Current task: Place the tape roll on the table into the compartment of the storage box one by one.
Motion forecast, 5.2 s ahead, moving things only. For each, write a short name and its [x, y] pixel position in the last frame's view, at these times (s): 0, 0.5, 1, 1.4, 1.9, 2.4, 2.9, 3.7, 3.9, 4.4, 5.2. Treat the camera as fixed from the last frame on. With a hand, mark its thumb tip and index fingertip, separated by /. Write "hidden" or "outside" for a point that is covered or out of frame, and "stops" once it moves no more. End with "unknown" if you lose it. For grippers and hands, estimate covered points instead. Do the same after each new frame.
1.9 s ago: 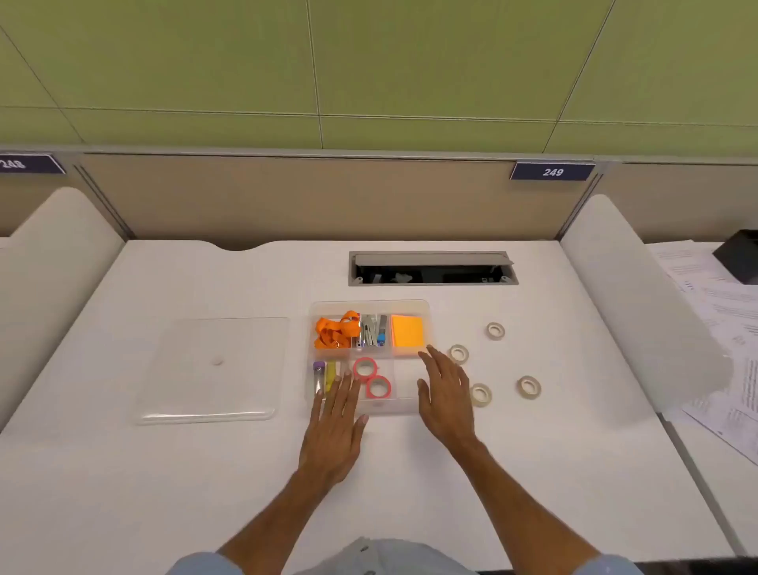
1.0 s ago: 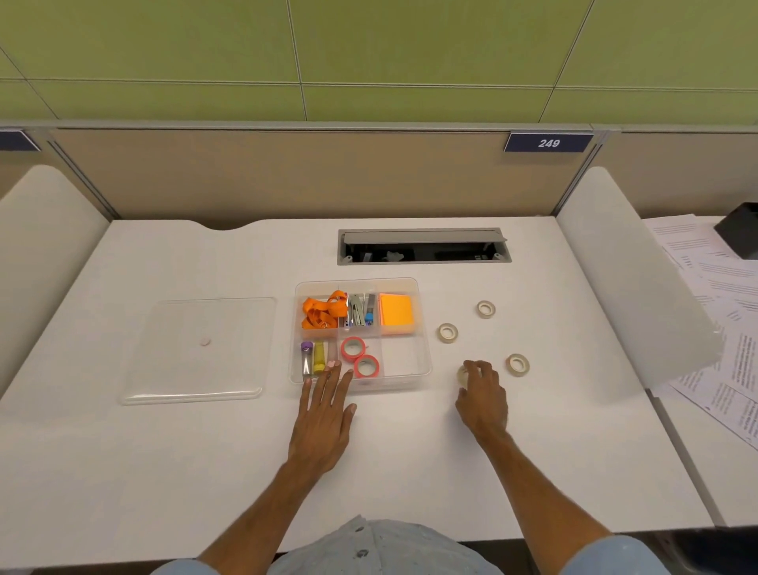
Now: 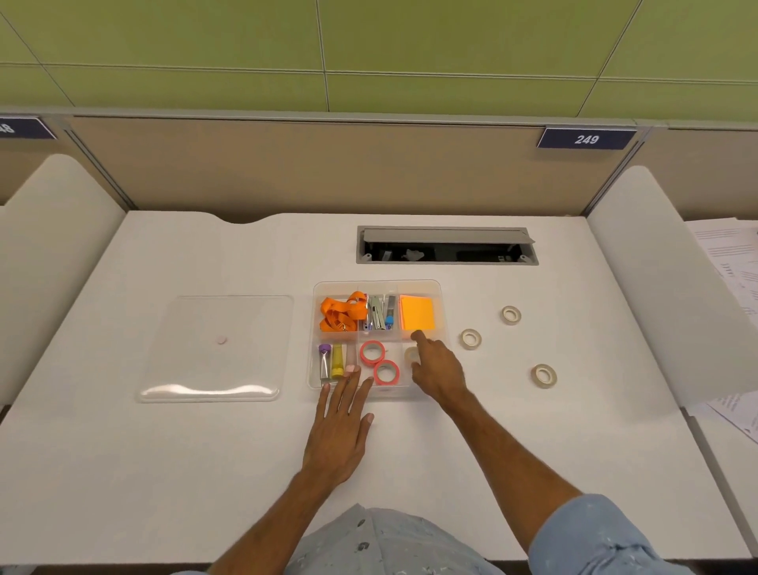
small beige tape roll: [470, 339] [469, 348] [467, 357] [449, 353] [423, 374] stops
small beige tape roll: [544, 376] [544, 376] [544, 376] [544, 376] [544, 376] [526, 371] [507, 367] [430, 355] stops
small beige tape roll: [510, 314] [510, 314] [510, 314] [510, 314] [510, 314] [510, 314] [510, 314] [510, 314] [510, 314] [513, 314] [485, 366]
right hand: [414, 361]/[414, 335] [472, 353]/[462, 336] [475, 368]/[476, 358] [447, 363]/[454, 343] [453, 374]/[454, 349] [530, 392]/[543, 366] [508, 379]/[516, 360] [450, 358]/[446, 334] [473, 359]/[469, 335] [507, 347]/[518, 319] [488, 375]/[491, 365]

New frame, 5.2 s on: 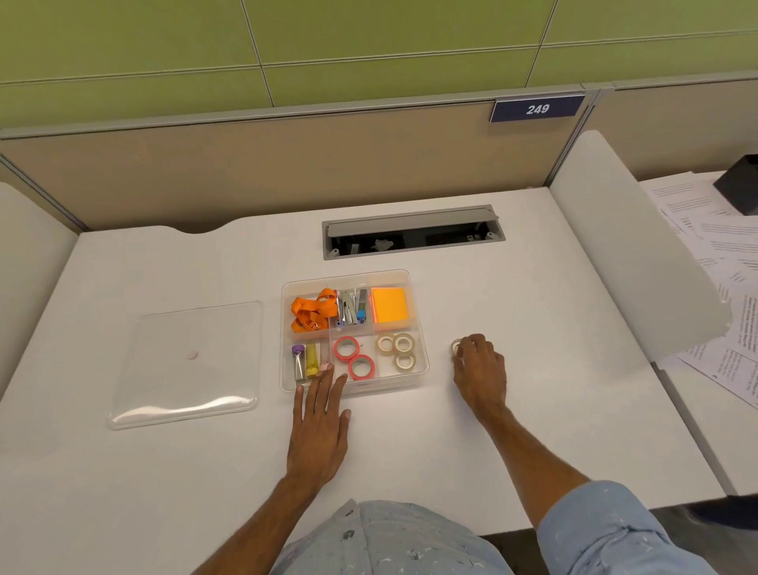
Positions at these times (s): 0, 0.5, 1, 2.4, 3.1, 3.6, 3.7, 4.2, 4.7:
small beige tape roll: [459, 347] [407, 352] [398, 347] [401, 343] [397, 340] [384, 338] stops
right hand: [461, 356]/[464, 346] [400, 359]/[411, 342] [402, 350]/[395, 338] [402, 351]/[404, 331] [391, 348]/[401, 327] [375, 342]/[391, 318] [378, 344]/[393, 322] [381, 343]/[394, 331] [411, 348]/[401, 333]

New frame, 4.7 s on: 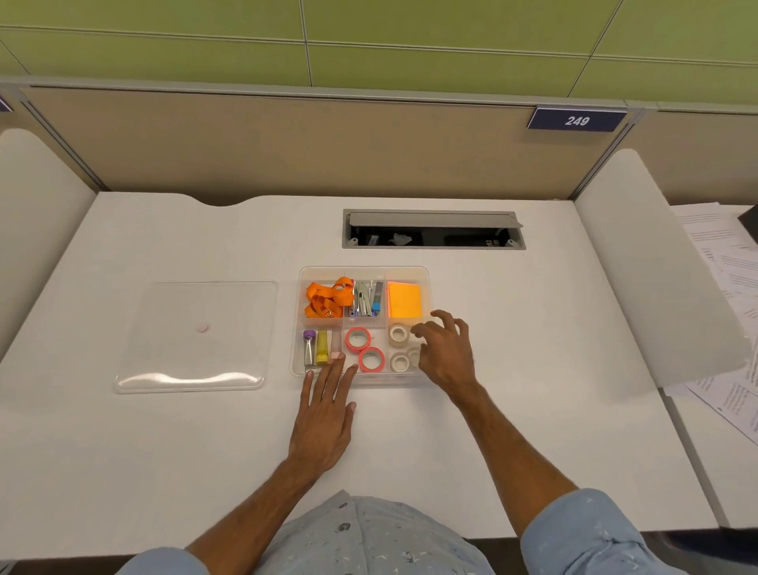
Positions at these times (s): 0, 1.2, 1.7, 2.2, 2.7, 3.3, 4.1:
small beige tape roll: [416, 357] [417, 346] [407, 357] [399, 356] [399, 362] stops
left hand: [355, 402]/[350, 367] [353, 402]/[349, 368] [354, 402]/[350, 369] [355, 403]/[350, 368] [355, 403]/[350, 367] [355, 401]/[351, 366] [248, 390]/[241, 357]
right hand: [425, 347]/[416, 331] [421, 355]/[417, 327] [398, 361]/[418, 349] [406, 357]/[415, 344] [409, 355]/[418, 347] [410, 353]/[415, 349] [297, 352]/[292, 327]

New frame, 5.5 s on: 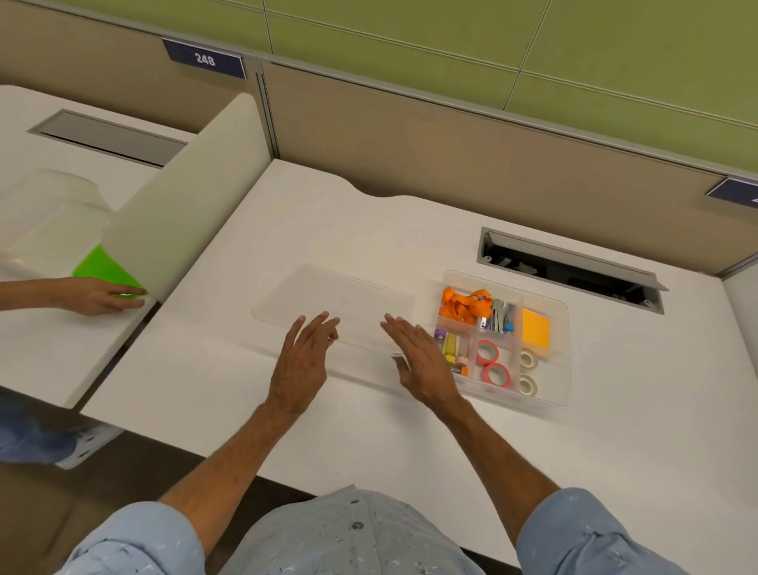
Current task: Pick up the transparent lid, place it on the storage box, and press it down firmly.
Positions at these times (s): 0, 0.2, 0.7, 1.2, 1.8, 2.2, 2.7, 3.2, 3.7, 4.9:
transparent plastic lid: [338, 314] [335, 316] [359, 294] [422, 311] [493, 333] [492, 333] [492, 338] stops
left hand: [317, 340]/[331, 320] [325, 327]/[331, 306] [287, 293]/[265, 273] [353, 321]/[362, 300] [435, 319]/[432, 305] [438, 325]/[435, 303] [444, 331]/[435, 313] [466, 356]/[465, 326] [466, 363]/[458, 332] [495, 335]/[478, 302]
right hand: [398, 351]/[388, 322] [414, 337]/[395, 313] [439, 302]/[439, 298] [513, 317]/[514, 302] [587, 363]/[584, 347] [583, 363]/[584, 348] [584, 361]/[582, 343] [547, 370]/[557, 345] [537, 378]/[548, 351] [532, 349]/[547, 325]

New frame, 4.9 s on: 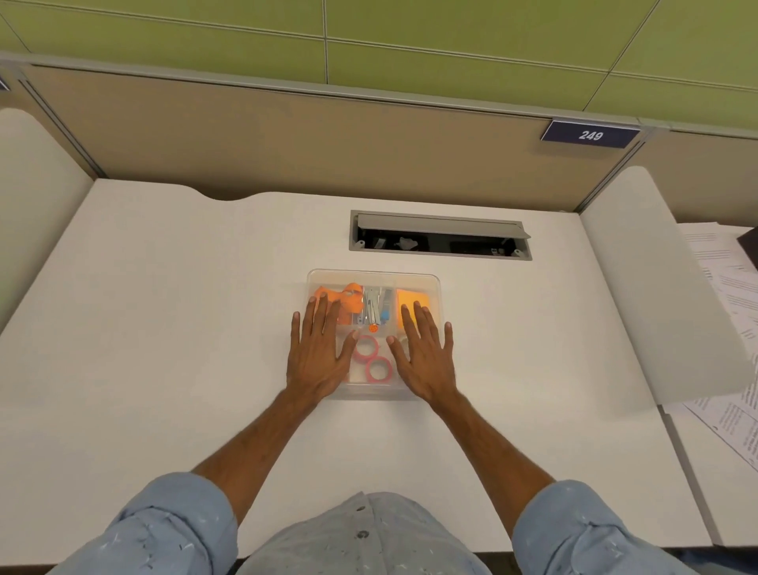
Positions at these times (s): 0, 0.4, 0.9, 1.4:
left hand: [354, 333]/[335, 300] [340, 292]/[322, 269] stops
right hand: [394, 336]/[409, 306] [404, 294]/[417, 270] stops

